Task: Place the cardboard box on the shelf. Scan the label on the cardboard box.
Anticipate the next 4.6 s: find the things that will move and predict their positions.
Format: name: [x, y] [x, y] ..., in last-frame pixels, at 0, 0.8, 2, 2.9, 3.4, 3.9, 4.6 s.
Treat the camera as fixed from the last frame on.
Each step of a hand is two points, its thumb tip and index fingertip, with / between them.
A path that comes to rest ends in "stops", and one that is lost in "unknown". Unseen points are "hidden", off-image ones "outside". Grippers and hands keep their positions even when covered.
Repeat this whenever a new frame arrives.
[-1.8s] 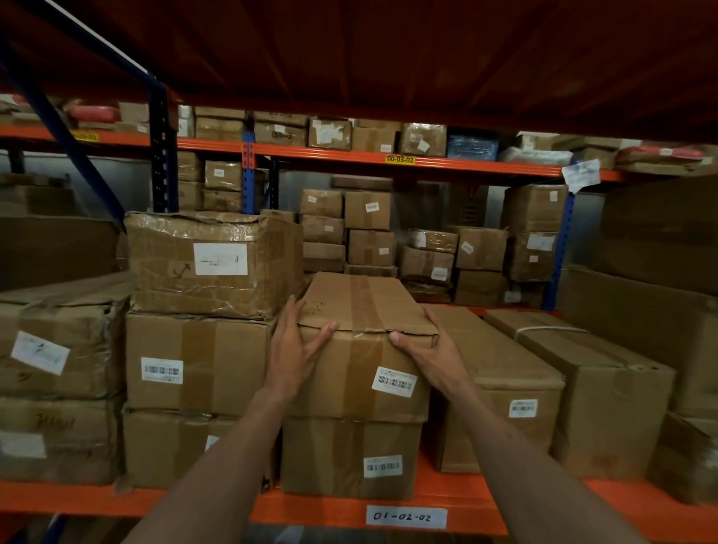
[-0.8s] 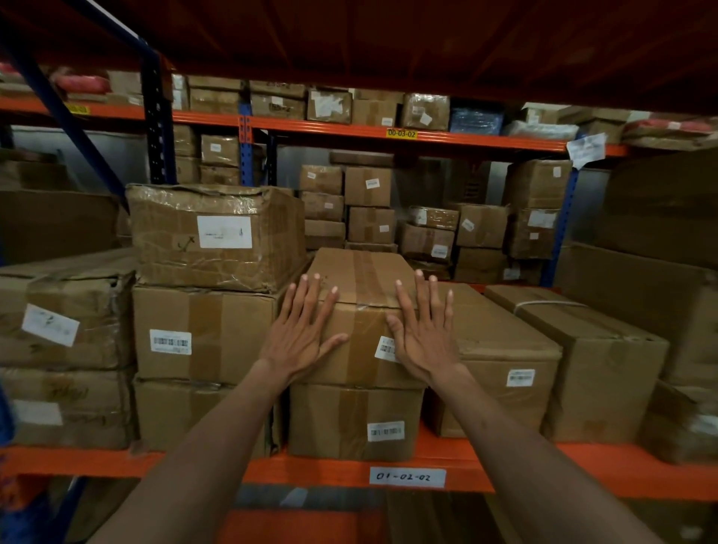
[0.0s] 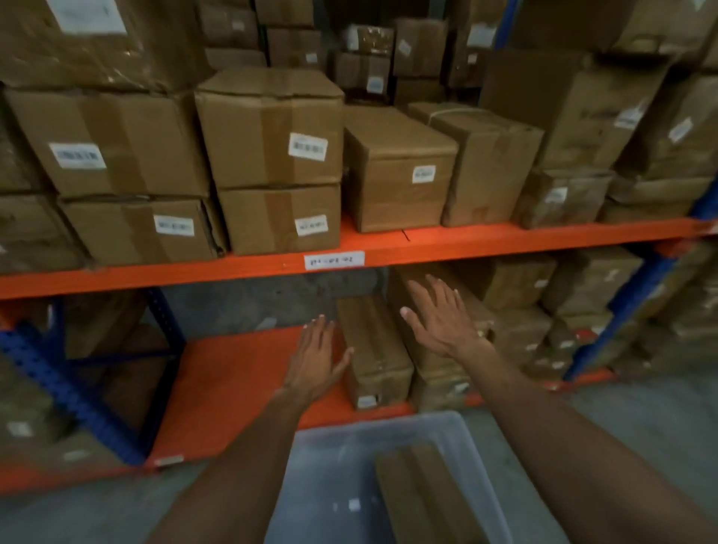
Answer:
flat cardboard box with shiny tape and tilted label: [426, 496] [426, 496] [434, 528] [437, 525] [436, 522] [415, 510] [415, 499]
black handheld barcode scanner: hidden outside outside outside outside outside [477, 529]
left hand: [349, 349]/[328, 322] outside/[428, 536] outside outside outside outside/[403, 534] outside/[403, 522]
right hand: [405, 309]/[413, 281] outside outside outside outside outside [463, 507]/[477, 501]

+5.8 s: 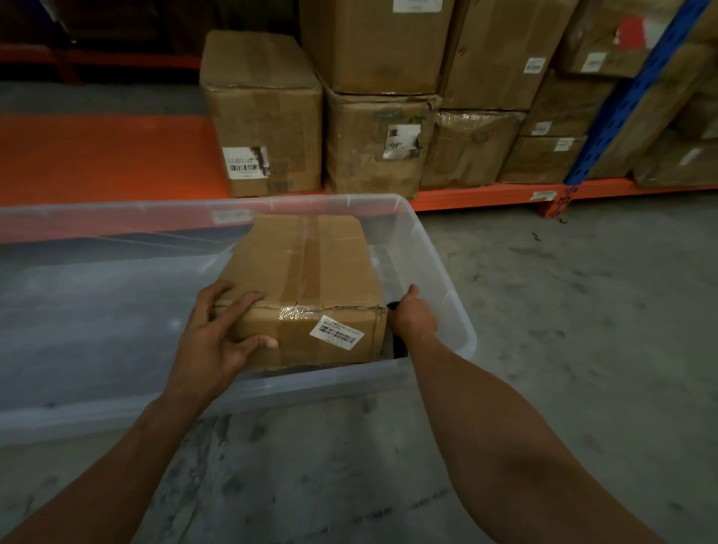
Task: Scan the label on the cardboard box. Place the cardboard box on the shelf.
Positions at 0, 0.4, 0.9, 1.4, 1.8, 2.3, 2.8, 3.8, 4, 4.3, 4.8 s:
flat cardboard box with shiny tape and tilted label: [305, 292] [298, 294] [291, 295] [294, 286] [249, 173] hidden hidden hidden hidden hidden hidden
left hand: [277, 342]/[262, 298] [278, 339]/[265, 297] [255, 311]/[203, 272] [251, 285]/[244, 280] [181, 189]/[151, 157] unknown
right hand: [383, 306]/[412, 292] [370, 290]/[382, 266] [330, 296]/[372, 278] [339, 286]/[353, 283] [323, 173]/[364, 144] unknown

